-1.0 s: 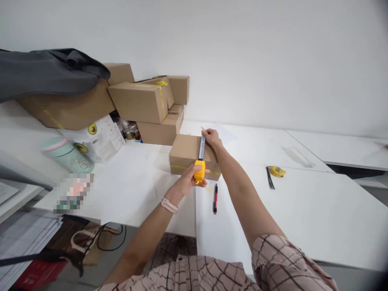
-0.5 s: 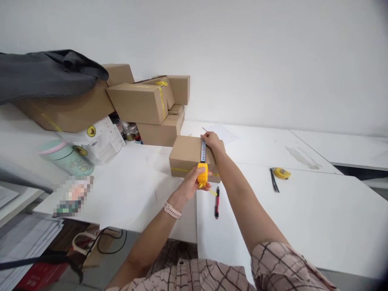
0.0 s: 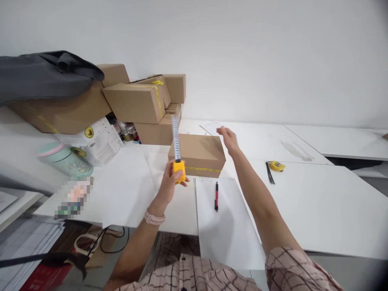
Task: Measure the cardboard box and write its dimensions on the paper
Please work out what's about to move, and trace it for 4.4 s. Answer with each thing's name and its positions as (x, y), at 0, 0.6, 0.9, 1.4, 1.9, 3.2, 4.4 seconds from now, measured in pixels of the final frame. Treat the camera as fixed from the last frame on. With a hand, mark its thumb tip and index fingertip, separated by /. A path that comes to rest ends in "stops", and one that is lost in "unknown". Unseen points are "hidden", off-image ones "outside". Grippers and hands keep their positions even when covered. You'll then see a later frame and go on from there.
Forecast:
orange-yellow tape measure: (179, 171) (165, 149) (198, 174) (196, 181) (199, 180) (191, 242) (168, 183)
small cardboard box with yellow tape: (197, 155) (198, 152) (195, 146) (195, 145) (196, 145) (195, 150) (195, 150)
red and black pen: (216, 196) (216, 196) (216, 196) (216, 196) (216, 196) (216, 196) (246, 189)
left hand: (184, 168)/(180, 162) (170, 149)/(166, 144) (201, 177)/(197, 166) (201, 183)/(199, 174) (205, 187)/(199, 173) (193, 262)/(198, 225) (206, 200)/(207, 187)
right hand: (221, 126)/(215, 131) (211, 135)/(214, 138) (210, 129)/(207, 133) (206, 125)/(208, 136) (204, 127)/(207, 135) (222, 179)/(221, 188) (236, 178)/(235, 183)

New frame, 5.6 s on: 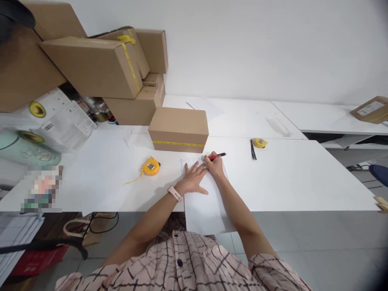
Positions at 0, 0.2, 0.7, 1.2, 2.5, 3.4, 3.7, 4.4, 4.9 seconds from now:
red and black pen: (216, 156) (216, 156) (216, 156) (216, 156) (215, 156) (218, 156) (217, 156) (216, 169) (208, 171)
right hand: (206, 156)/(211, 160) (206, 155)/(210, 160) (206, 156)/(210, 161) (207, 155)/(210, 160) (208, 156)/(211, 160) (209, 156)/(213, 160) (209, 156)/(212, 160) (214, 166)/(210, 163) (203, 167)/(198, 164)

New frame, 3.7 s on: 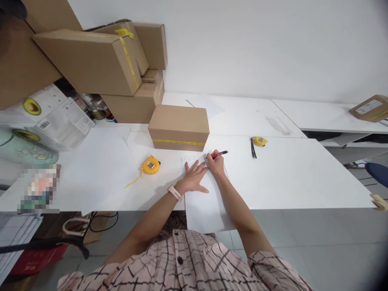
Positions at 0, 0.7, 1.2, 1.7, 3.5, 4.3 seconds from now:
orange-yellow tape measure: (152, 166) (152, 166) (155, 164) (173, 169) (140, 114) (129, 119)
red and black pen: (218, 154) (216, 168) (209, 169) (217, 176) stops
right hand: (209, 155)/(213, 158) (215, 165)/(210, 162) (204, 166)/(198, 163) (179, 162)/(184, 166) (205, 116)/(211, 123) (198, 117)/(204, 121)

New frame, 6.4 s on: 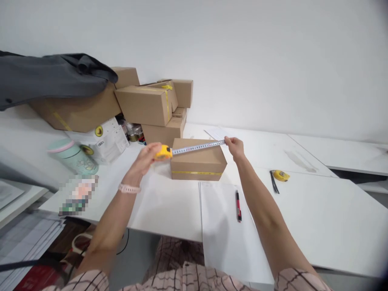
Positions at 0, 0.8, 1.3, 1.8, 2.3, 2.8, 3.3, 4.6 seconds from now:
orange-yellow tape measure: (163, 153) (207, 177) (208, 175) (202, 236) (197, 209) (171, 179) (179, 181) (174, 183)
small cardboard box with yellow tape: (198, 160) (198, 160) (198, 160) (198, 160) (198, 160) (198, 160) (206, 155) (206, 155)
red and black pen: (238, 206) (238, 206) (238, 206) (238, 206) (238, 206) (238, 206) (238, 206) (239, 189)
left hand: (163, 150)/(164, 148) (208, 168)/(210, 174) (209, 166)/(211, 172) (202, 246)/(207, 223) (199, 219)/(195, 188) (171, 178)/(170, 171) (185, 184)/(181, 172) (233, 210)/(231, 200)
right hand: (222, 137)/(225, 144) (199, 137)/(200, 142) (199, 137)/(200, 142) (237, 161)/(229, 158) (215, 199)/(212, 195) (222, 173)/(223, 165) (236, 183)/(240, 184) (228, 183)/(229, 185)

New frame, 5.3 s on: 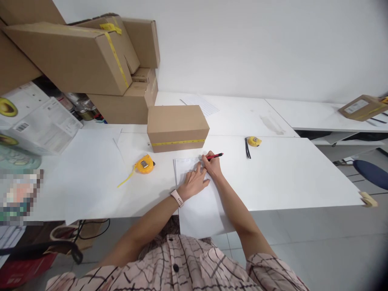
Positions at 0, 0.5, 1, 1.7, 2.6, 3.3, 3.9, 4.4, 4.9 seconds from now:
orange-yellow tape measure: (144, 165) (144, 165) (144, 165) (144, 165) (144, 165) (144, 165) (144, 165) (144, 165) (162, 167)
red and black pen: (213, 157) (213, 156) (213, 157) (214, 156) (215, 156) (215, 156) (214, 156) (208, 176) (206, 179)
left hand: (208, 180)/(206, 172) (208, 180)/(206, 170) (208, 180)/(206, 171) (208, 180)/(205, 171) (208, 180)/(205, 170) (208, 180)/(205, 171) (208, 180)/(205, 171) (173, 173)/(174, 167) (162, 171)/(163, 164)
right hand: (203, 156)/(207, 160) (203, 156)/(207, 160) (204, 156)/(208, 160) (205, 156)/(209, 160) (205, 156)/(209, 160) (205, 156)/(209, 160) (206, 155)/(210, 159) (215, 172)/(206, 164) (179, 162)/(174, 162)

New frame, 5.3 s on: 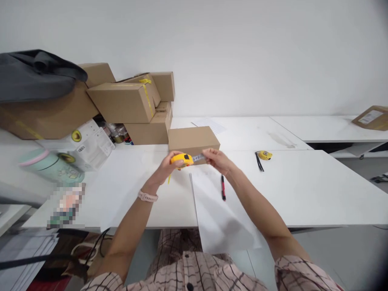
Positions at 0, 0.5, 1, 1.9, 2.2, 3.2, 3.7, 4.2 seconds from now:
orange-yellow tape measure: (182, 160) (157, 137) (158, 139) (203, 161) (205, 163) (165, 144) (197, 174) (200, 183)
left hand: (182, 159)/(182, 154) (159, 133)/(159, 134) unknown
right hand: (203, 148)/(207, 154) (214, 129)/(218, 133) (211, 133)/(215, 138) (193, 124)/(193, 124) (194, 128)/(192, 129) (207, 124)/(211, 133) (200, 114)/(204, 126) (195, 120)/(204, 128)

